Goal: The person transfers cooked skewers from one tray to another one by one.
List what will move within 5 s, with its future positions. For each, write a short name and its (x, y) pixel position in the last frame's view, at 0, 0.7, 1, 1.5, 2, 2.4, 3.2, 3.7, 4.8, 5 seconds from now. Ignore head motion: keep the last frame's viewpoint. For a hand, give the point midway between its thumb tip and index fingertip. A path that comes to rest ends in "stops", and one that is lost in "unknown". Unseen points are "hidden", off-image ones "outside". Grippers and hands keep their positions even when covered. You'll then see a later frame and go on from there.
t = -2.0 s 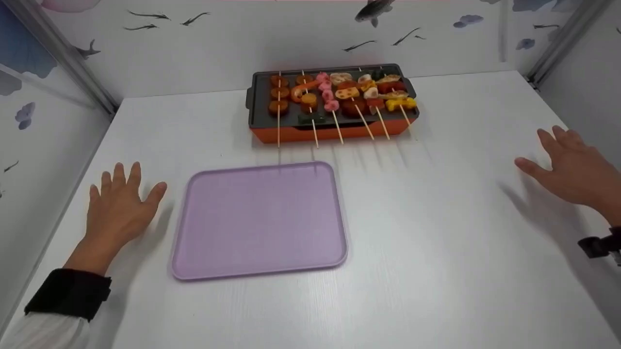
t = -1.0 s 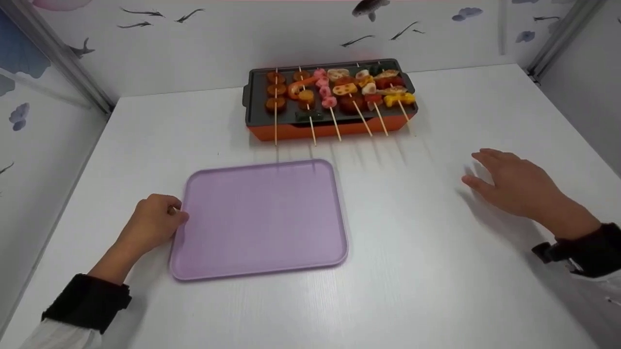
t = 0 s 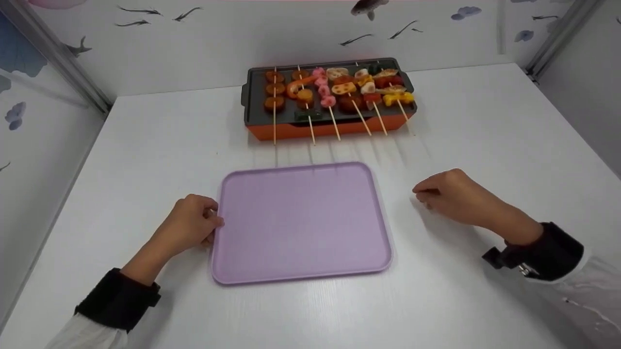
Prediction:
purple plastic tray: (301, 223) (329, 223) (341, 223) (352, 222) stops
chicken and bell pepper skewer: (393, 90) (393, 90) (393, 90) (393, 90) (393, 90) (393, 90) (406, 75) (425, 95) (418, 214) (419, 218)
left hand: (229, 223) (254, 226) (265, 226) (275, 229) stops
right hand: (419, 200) (412, 220) (421, 217) (429, 200) (416, 124) (404, 120) (416, 109) (438, 140) (434, 268) (434, 270)

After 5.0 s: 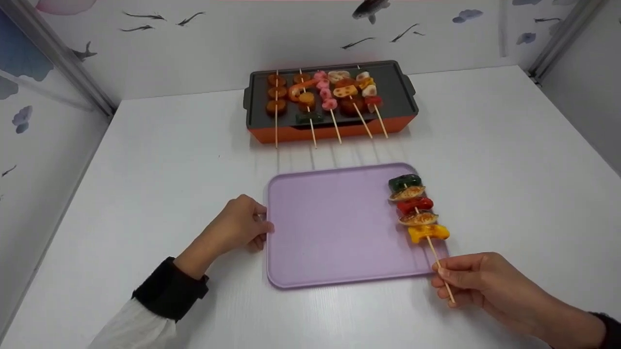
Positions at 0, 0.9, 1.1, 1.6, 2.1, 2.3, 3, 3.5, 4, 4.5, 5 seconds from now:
chicken and bell pepper skewer: (420, 221) (405, 226) stops
white mushroom and pepper skewer: (371, 96) (371, 96) (371, 96) (371, 96) (370, 96) (373, 93) (400, 78) (403, 155) (395, 212) (388, 222) (389, 225)
right hand: (436, 273) (440, 240) (428, 202) (391, 129) (380, 126) (386, 120) (412, 125) (415, 214) (411, 269) (407, 276) (411, 285)

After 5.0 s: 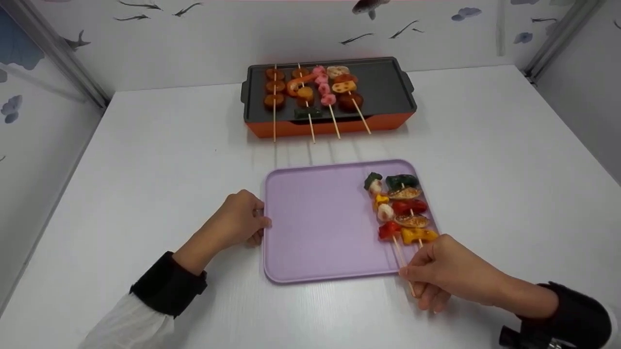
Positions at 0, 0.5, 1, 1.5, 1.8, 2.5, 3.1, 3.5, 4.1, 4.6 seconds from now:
lotus root and mushroom skewer: (346, 90) (346, 90) (346, 90) (346, 90) (346, 90) (357, 85) (370, 128) (366, 180) (357, 214) (359, 216)
right hand: (407, 280) (412, 279) (396, 162) (367, 119) (361, 120) (370, 120) (385, 189) (381, 249) (371, 274) (375, 278)

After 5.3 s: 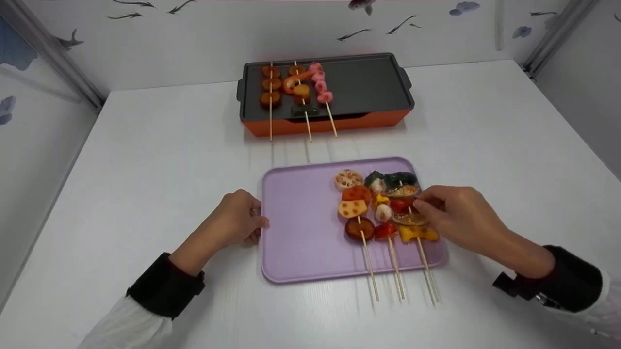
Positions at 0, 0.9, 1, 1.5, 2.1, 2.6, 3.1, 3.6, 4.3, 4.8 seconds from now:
pink meatball skewer: (322, 89) (322, 89) (322, 89) (322, 89) (323, 89) (332, 74) (316, 85) (307, 145) (324, 214) (329, 218)
left hand: (274, 224) (283, 182) (294, 168) (330, 122) (341, 116) (346, 112) (337, 138) (330, 207) (344, 276) (349, 276)
right hand: (415, 210) (426, 204) stops

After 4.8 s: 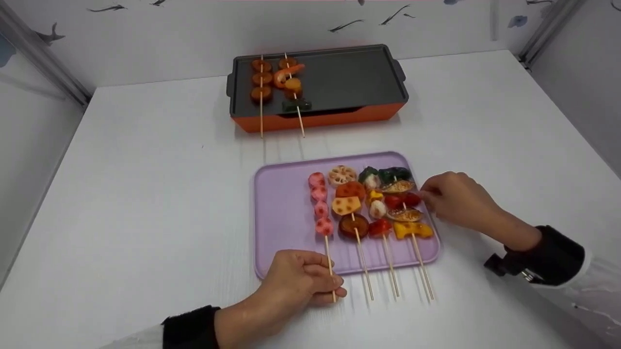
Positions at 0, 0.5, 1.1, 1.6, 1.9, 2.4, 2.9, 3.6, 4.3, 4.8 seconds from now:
shrimp, corn and vegetable skewer: (293, 87) (293, 87) (293, 87) (293, 87) (293, 87) (293, 87) (293, 87) (292, 82) (310, 88) (308, 135)
left hand: (343, 274) (342, 283) (341, 282) (335, 260) (332, 238) (319, 139) (313, 116) (313, 113) (329, 138) (325, 202)

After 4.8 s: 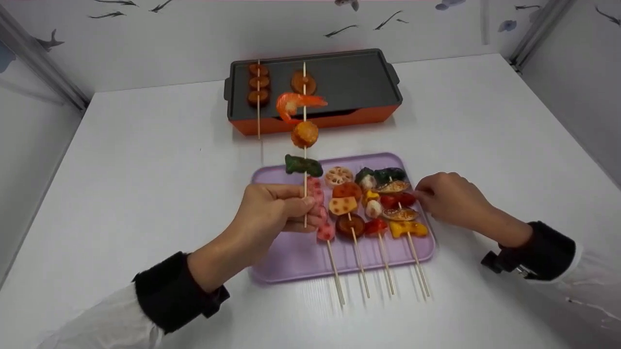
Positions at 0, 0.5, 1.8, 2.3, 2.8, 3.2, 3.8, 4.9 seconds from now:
shrimp, corn and vegetable skewer: (305, 136) (299, 208) (302, 226) stops
brown mushroom skewer: (258, 87) (258, 87) (258, 87) (258, 87) (258, 87) (258, 87) (258, 87) (244, 90)
left hand: (322, 202) (320, 271) (326, 287) (316, 288) (288, 245) (264, 176) (266, 121) (253, 127)

